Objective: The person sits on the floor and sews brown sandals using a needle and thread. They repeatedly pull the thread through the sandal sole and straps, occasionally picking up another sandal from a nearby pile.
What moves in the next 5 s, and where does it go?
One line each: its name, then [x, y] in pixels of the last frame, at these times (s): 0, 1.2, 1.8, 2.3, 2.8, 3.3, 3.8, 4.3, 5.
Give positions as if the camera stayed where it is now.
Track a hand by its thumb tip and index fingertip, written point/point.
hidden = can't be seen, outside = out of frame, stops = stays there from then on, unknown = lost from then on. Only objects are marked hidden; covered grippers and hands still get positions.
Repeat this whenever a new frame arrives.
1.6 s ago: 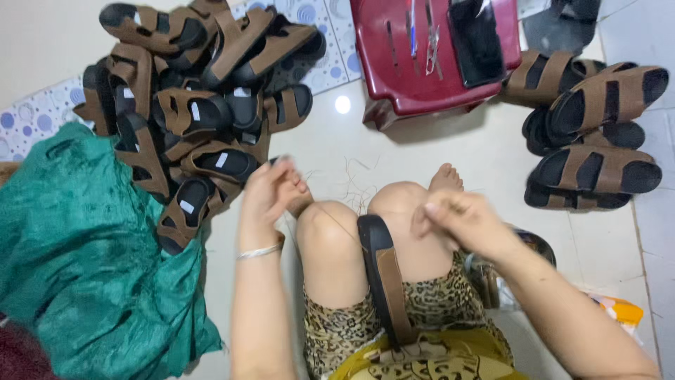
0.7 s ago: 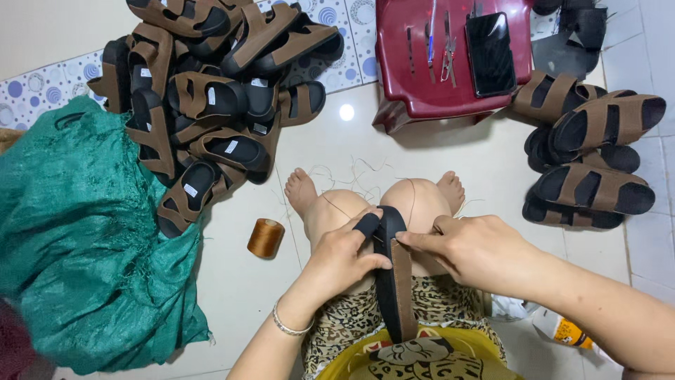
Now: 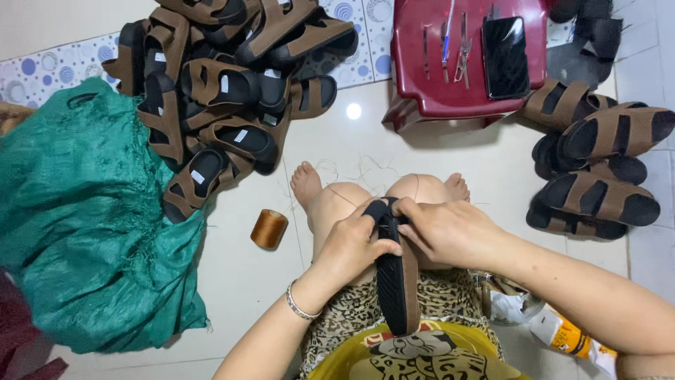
brown sandal with black sole: [397, 269] [402, 268] [401, 267] [402, 269] [409, 280] [406, 274] [406, 274] [405, 276] [400, 269]
sewing awl: hidden hidden [416, 234] [415, 234] [414, 234] [412, 235] [435, 227] [462, 217] hidden
brown sewing thread: [343, 197] [368, 228] [338, 218] [338, 217] [379, 239] [393, 237] [423, 234] [429, 210] [391, 233]
left hand: [406, 249]/[381, 226] [358, 227]/[357, 206] [393, 256]/[365, 266] [390, 247]/[374, 264] [373, 250]/[376, 249] [381, 241]/[373, 251] [352, 226]/[344, 203] [413, 251]/[414, 263] [379, 236]/[376, 214]
right hand: [402, 226]/[407, 219] [533, 222]/[510, 196] [442, 249]/[413, 232] [418, 230]/[409, 222] [419, 240]/[422, 230] [471, 240]/[439, 224] [462, 232]/[457, 245] [433, 224]/[429, 232] [446, 190]/[449, 190]

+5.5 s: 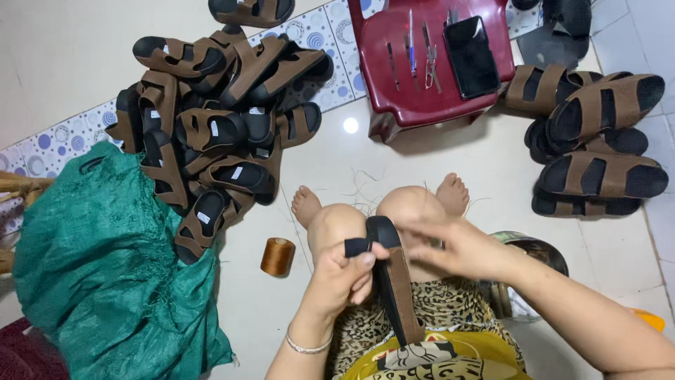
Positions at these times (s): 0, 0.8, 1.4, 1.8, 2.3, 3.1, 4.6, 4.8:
sewing awl: hidden [411, 237] [406, 250] [403, 258] [401, 253] [406, 251] [413, 253] [412, 254]
brown sewing thread: [382, 253] [410, 203] [344, 229] [404, 209] [404, 209] [370, 263] [385, 256] [397, 214]
left hand: [372, 257]/[385, 254] [322, 137]/[334, 141] [283, 214]/[279, 200] [383, 284]/[372, 224] [388, 275]/[376, 224] [365, 277]/[371, 271] [409, 282]/[380, 251] [373, 275]/[338, 236]
right hand: [410, 258]/[391, 222] [387, 239]/[383, 251] [444, 250]/[419, 227] [428, 275]/[392, 257] [421, 266]/[403, 258] [409, 260]/[400, 244] [434, 264]/[406, 251] [433, 266]/[408, 249]

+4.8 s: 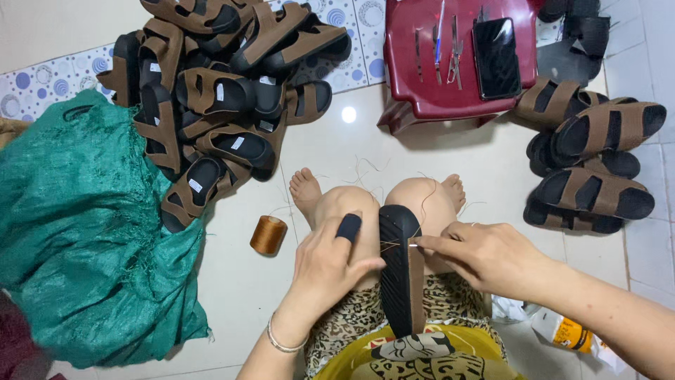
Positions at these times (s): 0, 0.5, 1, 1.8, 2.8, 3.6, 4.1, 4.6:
sewing awl: [424, 247] [436, 249] [430, 243] [426, 246] [422, 253] [434, 265] [430, 262] [427, 257]
left hand: [386, 262]/[354, 219] [421, 265]/[392, 251] [406, 278]/[389, 224] [426, 268]/[398, 248] [422, 264]/[403, 230] [422, 267]/[399, 246] [420, 269]/[400, 232] [422, 266]/[402, 221]
right hand: [444, 261]/[421, 241] [460, 275]/[417, 246] [442, 256]/[422, 247] [445, 255]/[414, 249] [444, 269]/[409, 249] [450, 269]/[423, 248] [439, 270]/[421, 267] [439, 269]/[437, 253]

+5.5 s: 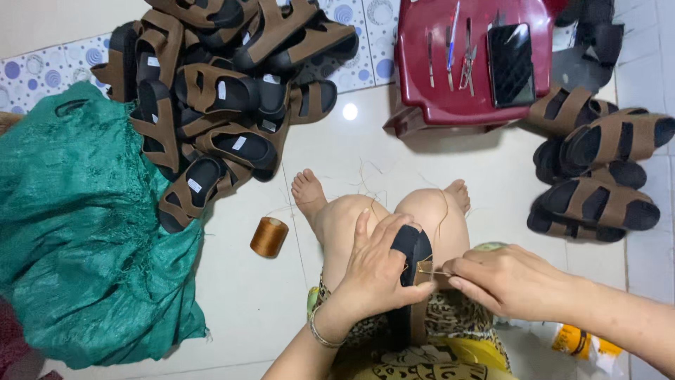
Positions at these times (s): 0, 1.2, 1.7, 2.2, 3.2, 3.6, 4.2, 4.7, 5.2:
sewing awl: [439, 273] [439, 246] [488, 272] [462, 255] [448, 265] [443, 268] [451, 266] stops
brown sewing thread: [424, 264] [397, 276] [444, 274] [419, 254] [449, 247] stops
left hand: [432, 283]/[417, 229] [383, 298]/[379, 308] [375, 220]/[379, 203] [357, 141]/[372, 144] [208, 199]/[193, 203] [405, 291]/[406, 223] [408, 290]/[409, 229] stops
right hand: [454, 283]/[451, 281] [431, 260]/[419, 228] [454, 273]/[440, 270] [439, 256]/[427, 264] [533, 243]/[529, 203] [459, 290]/[423, 269] [464, 285]/[426, 266] [479, 291]/[433, 265] [483, 292]/[433, 266]

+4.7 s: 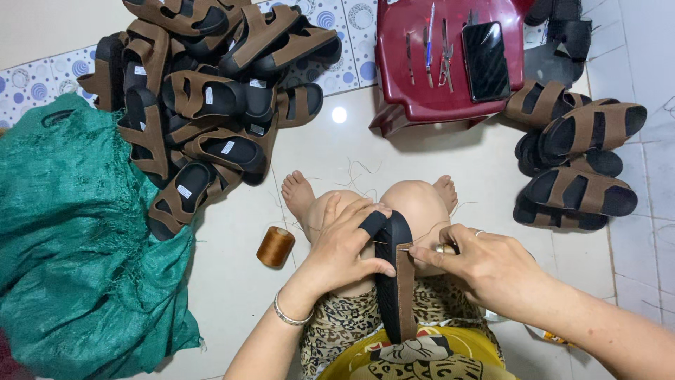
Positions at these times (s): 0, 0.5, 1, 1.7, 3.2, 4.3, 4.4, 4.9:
brown sandal with black sole: [395, 277] [396, 276] [396, 276] [396, 275] [406, 272] [413, 285] stops
sewing awl: [438, 249] [438, 251] [438, 250] [436, 250] [431, 249] [470, 231] [467, 235] [466, 237]
brown sewing thread: [426, 231] [426, 231] [426, 231] [426, 231] [332, 261] [423, 243] stops
left hand: [396, 275]/[391, 218] [396, 275]/[391, 216] [396, 275]/[391, 215] [400, 270]/[389, 212] [396, 264]/[400, 248] [410, 253]/[408, 256] [412, 251]/[408, 256] [427, 254]/[410, 259]
right hand: [461, 275]/[416, 251] [465, 276]/[416, 253] [464, 276]/[417, 252] [468, 270]/[417, 249] [449, 271]/[421, 247] [446, 234]/[442, 238] [440, 239]/[435, 252] [443, 235]/[441, 247]

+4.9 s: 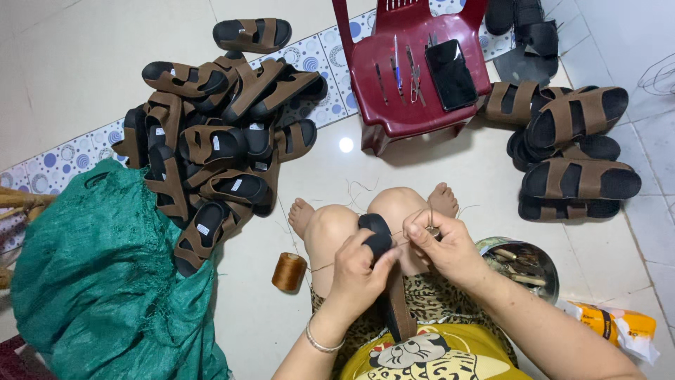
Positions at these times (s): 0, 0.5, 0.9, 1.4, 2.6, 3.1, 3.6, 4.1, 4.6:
brown sandal with black sole: [392, 279] [392, 279] [392, 279] [392, 279] [379, 259] [381, 260] [379, 260] [388, 278] [388, 278]
sewing awl: [432, 228] [435, 244] [467, 209] [504, 168] hidden hidden hidden [489, 226] hidden
brown sewing thread: [400, 239] [400, 237] [388, 235] [422, 212] [384, 237] [414, 224] [414, 224] [409, 227] [404, 230]
metal thread snips: [415, 84] [415, 84] [415, 84] [415, 84] [415, 84] [415, 84] [413, 79] [482, 170] [436, 246]
left hand: [399, 248]/[385, 254] [379, 235]/[367, 250] [357, 251]/[361, 239] [356, 278]/[371, 284] [292, 141]/[304, 144] [313, 245]/[289, 234] [357, 233]/[355, 229] [286, 230]/[279, 224] [394, 241]/[382, 248]
right hand: [411, 228]/[413, 241] [415, 245]/[401, 228] [413, 243]/[398, 223] [475, 160]/[475, 162] [391, 220]/[398, 244] [432, 122]/[430, 120] [417, 98]/[420, 82] [482, 186]/[475, 174] [436, 253]/[420, 235]

